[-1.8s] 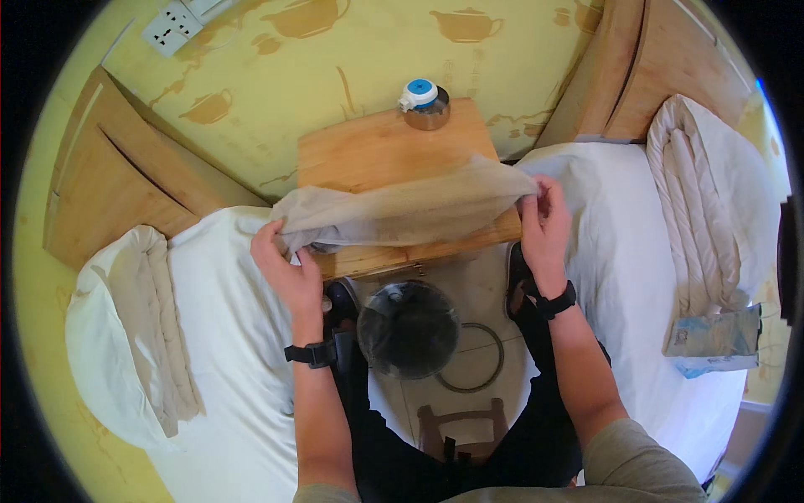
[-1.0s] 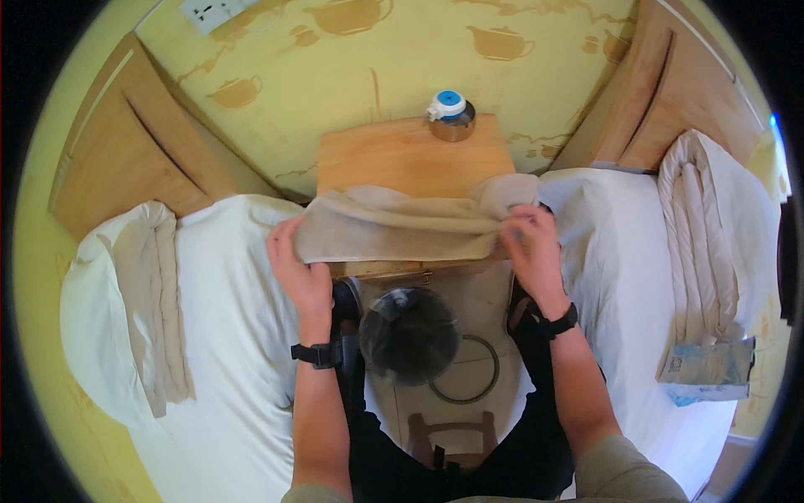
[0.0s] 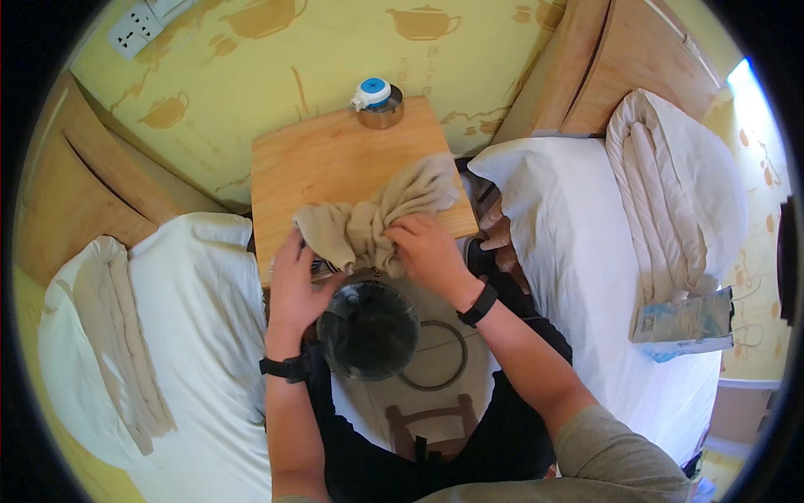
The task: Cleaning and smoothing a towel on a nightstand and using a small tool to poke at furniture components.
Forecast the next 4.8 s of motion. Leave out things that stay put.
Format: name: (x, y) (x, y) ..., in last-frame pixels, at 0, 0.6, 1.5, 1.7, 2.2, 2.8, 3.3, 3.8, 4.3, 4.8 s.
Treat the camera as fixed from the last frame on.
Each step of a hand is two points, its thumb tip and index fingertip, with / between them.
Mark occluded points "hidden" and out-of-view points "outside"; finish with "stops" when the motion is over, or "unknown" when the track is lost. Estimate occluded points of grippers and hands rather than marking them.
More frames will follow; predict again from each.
beige towel with striped ends: (374, 224) (361, 218) (371, 218) (377, 216) (372, 223) (362, 224) (349, 217) (368, 221) (352, 226) (355, 220)
left hand: (336, 275)/(322, 234) (291, 255)/(277, 240) (317, 246)/(307, 229) (318, 245)/(306, 229) (326, 252)/(311, 234) (300, 244)/(293, 235) (230, 248)/(238, 237) (308, 259)/(291, 231) (227, 241)/(245, 229) (266, 242)/(225, 227)
right hand: (405, 248)/(392, 235) (437, 228)/(441, 189) (436, 220)/(425, 192) (440, 212)/(435, 197) (435, 229)/(429, 213) (426, 206)/(420, 203) (476, 173)/(473, 173) (424, 238)/(415, 203) (471, 180)/(468, 174) (451, 202)/(459, 163)

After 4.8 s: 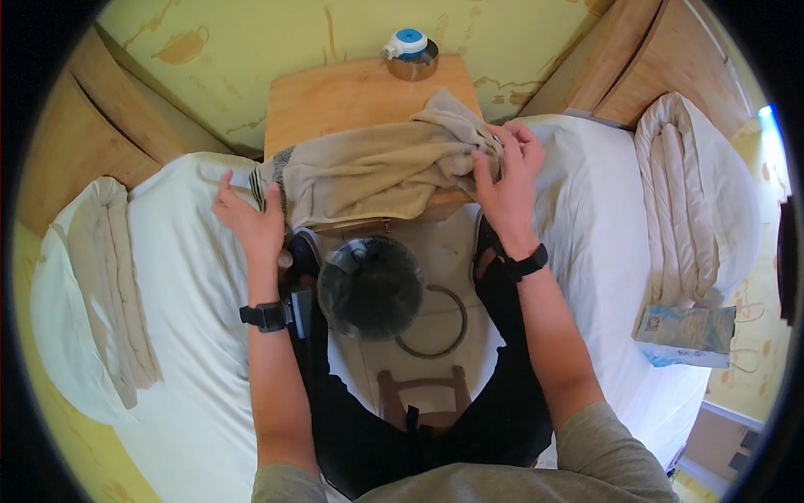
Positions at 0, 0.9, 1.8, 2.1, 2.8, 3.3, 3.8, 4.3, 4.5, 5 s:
beige towel with striped ends: (377, 167) (390, 169) (382, 172) (384, 171) (364, 177) (379, 170) (360, 179) (386, 173) (387, 171) (401, 172)
left hand: (277, 183)/(235, 165) (339, 203)/(332, 169) (340, 205)/(333, 170) (333, 207)/(328, 170) (291, 188)/(271, 165) (298, 201)/(276, 176) (347, 225)/(336, 191) (356, 225)/(343, 184) (348, 221)/(330, 178) (346, 221)/(354, 196)
right hand: (480, 163)/(496, 124) (456, 180)/(456, 158) (426, 189)/(422, 167) (473, 166)/(477, 142) (428, 205)/(435, 165) (459, 181)/(465, 152) (408, 216)/(410, 175) (486, 156)/(493, 135) (501, 150)/(510, 124) (460, 183)/(458, 157)

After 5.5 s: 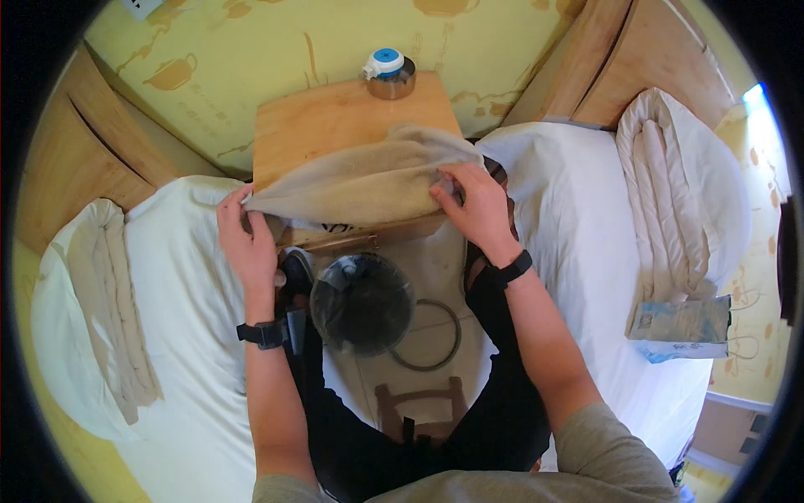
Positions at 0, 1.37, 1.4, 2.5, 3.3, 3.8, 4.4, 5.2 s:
beige towel with striped ends: (371, 179) (375, 201) (375, 202) (348, 200) (358, 196) (369, 196) (377, 164) (362, 177)
left hand: (251, 207)/(249, 185) (349, 243)/(329, 220) (358, 248)/(335, 219) (343, 236)/(328, 198) (319, 233)/(293, 196) (348, 247)/(345, 207) (283, 218)/(284, 202) (286, 225)/(274, 200)
right hand: (441, 189)/(449, 168) (438, 206)/(445, 176) (439, 205)/(445, 169) (382, 230)/(379, 193) (421, 215)/(418, 177) (413, 222)/(405, 181) (444, 172)/(450, 146) (447, 191)/(449, 159)

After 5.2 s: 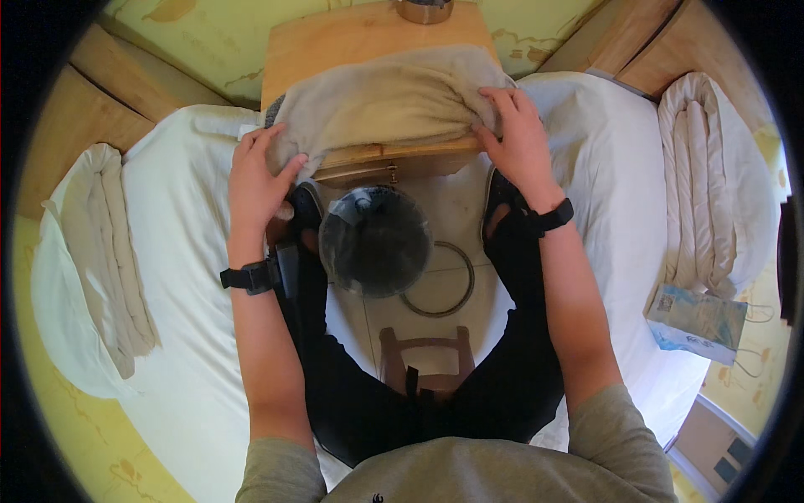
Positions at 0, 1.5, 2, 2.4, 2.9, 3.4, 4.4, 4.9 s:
beige towel with striped ends: (383, 103) (369, 111) (383, 103) (382, 106) (387, 107) (402, 107) (385, 96) (395, 96)
left hand: (292, 154)/(280, 127) (258, 154)/(251, 146) (261, 157)/(255, 160) (265, 168)/(254, 172) (264, 162)/(256, 147) (292, 148)/(289, 124) (269, 126)/(270, 116) (264, 124)/(264, 124)
right hand: (477, 128)/(483, 93) (480, 150)/(494, 135) (505, 117)/(513, 99) (500, 118)/(503, 95) (504, 118)/(512, 108) (506, 123)/(516, 117) (504, 90)/(504, 81) (510, 92)/(511, 86)

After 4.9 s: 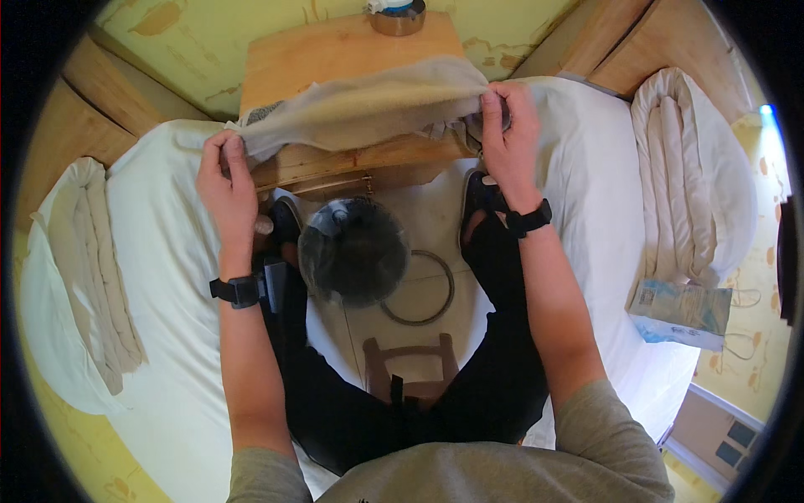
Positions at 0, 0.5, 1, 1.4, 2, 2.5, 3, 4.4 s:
beige towel with striped ends: (367, 107) (363, 102) (361, 127) (356, 131) (347, 130) (355, 130) (362, 115) (367, 115)
left hand: (241, 138)/(242, 138) (228, 145)/(228, 140) (318, 182)/(293, 139) (318, 173)/(292, 132) (318, 180)/(295, 131) (303, 179)/(304, 139) (265, 137)/(269, 120) (340, 182)/(332, 152)
right hand: (480, 98)/(480, 91) (485, 95)/(489, 91) (436, 145)/(446, 101) (417, 165)/(407, 117) (388, 176)/(394, 115) (430, 166)/(422, 122) (424, 132)/(426, 110) (427, 157)/(425, 129)

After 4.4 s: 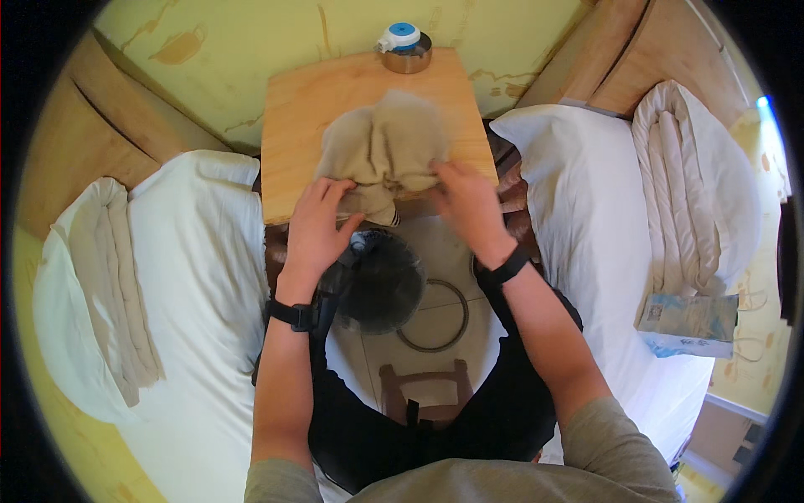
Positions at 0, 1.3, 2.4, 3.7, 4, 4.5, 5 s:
beige towel with striped ends: (381, 151) (377, 156) (374, 152) (375, 150) (359, 151) (371, 157) (378, 167)
left hand: (357, 216)/(349, 187) (353, 219)/(350, 184) (337, 212)/(342, 193) (315, 204)/(314, 187) (291, 194)/(294, 172) (363, 205)/(342, 159) (325, 214)/(330, 184)
right hand: (439, 190)/(435, 163) (428, 196)/(423, 173) (412, 194)/(410, 175) (447, 177)/(453, 158) (411, 202)/(419, 181) (403, 199)/(407, 137) (430, 201)/(423, 173)

